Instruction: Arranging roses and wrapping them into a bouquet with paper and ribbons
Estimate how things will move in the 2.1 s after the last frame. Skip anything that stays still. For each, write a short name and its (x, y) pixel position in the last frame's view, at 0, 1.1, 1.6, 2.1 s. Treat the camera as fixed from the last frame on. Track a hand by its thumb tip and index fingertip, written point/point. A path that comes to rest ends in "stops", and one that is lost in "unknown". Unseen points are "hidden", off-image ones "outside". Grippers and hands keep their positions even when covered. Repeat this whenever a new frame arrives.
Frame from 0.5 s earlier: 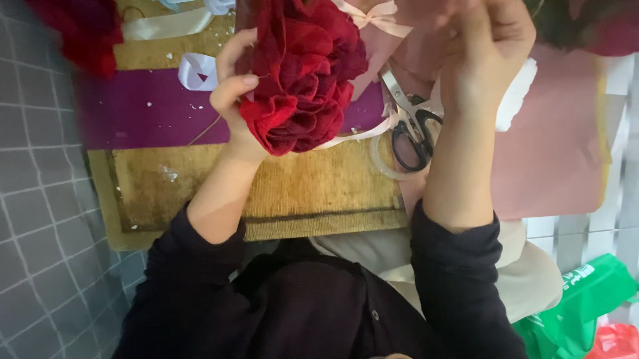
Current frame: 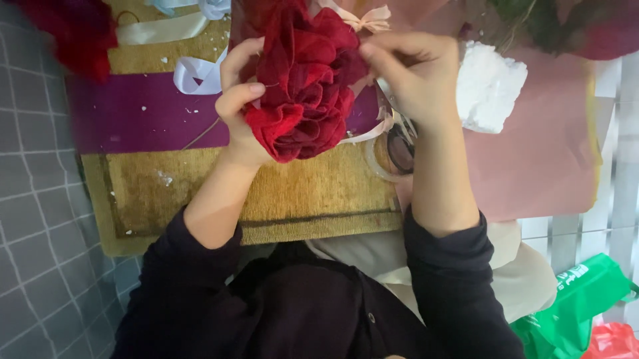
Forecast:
bunch of red roses: (305, 85) (315, 82) (319, 84) (312, 79)
left hand: (315, 101)/(258, 89) (329, 110)/(274, 85) (331, 115)/(280, 87) (322, 106)/(264, 87)
right hand: (368, 46)/(367, 43) (373, 45)/(376, 28) (369, 46)/(370, 17) (412, 27)/(401, 28)

